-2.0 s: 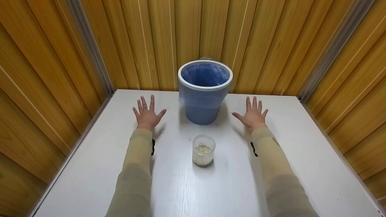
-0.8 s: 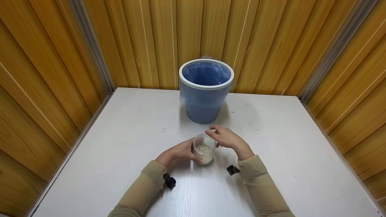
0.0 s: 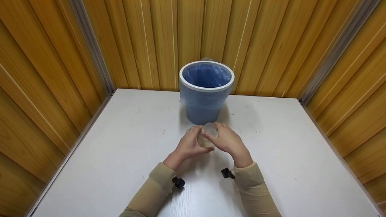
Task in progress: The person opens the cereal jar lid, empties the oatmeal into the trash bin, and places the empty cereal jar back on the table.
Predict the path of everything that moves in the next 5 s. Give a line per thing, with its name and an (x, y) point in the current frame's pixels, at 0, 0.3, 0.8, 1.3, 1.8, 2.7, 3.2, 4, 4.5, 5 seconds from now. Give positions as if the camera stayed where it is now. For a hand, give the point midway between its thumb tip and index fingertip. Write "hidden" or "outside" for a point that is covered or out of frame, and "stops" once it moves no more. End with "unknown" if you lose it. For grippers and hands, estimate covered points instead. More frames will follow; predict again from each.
right hand: (212, 130) (211, 128) (210, 129) (207, 133) (208, 134) (215, 125) (212, 127) (213, 133) (217, 124) (215, 128)

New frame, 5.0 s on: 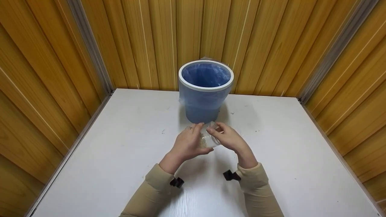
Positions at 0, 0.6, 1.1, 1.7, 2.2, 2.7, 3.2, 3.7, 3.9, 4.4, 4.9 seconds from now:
clear cereal jar: (206, 138) (206, 141) (206, 146) (206, 148) (206, 148) (205, 146) (203, 141) (200, 132) (198, 125) (189, 105) (185, 87)
clear round jar lid: (213, 131) (215, 132) (216, 135) (216, 135) (217, 135) (218, 133) (222, 131) (230, 127) (233, 126) (241, 127) (249, 131)
left hand: (211, 139) (213, 141) (213, 143) (213, 145) (213, 145) (212, 144) (209, 140) (204, 130) (202, 124) (193, 103) (189, 86)
right hand: (214, 127) (214, 132) (214, 136) (214, 138) (215, 138) (216, 136) (218, 134) (226, 129) (229, 129) (238, 129) (248, 132)

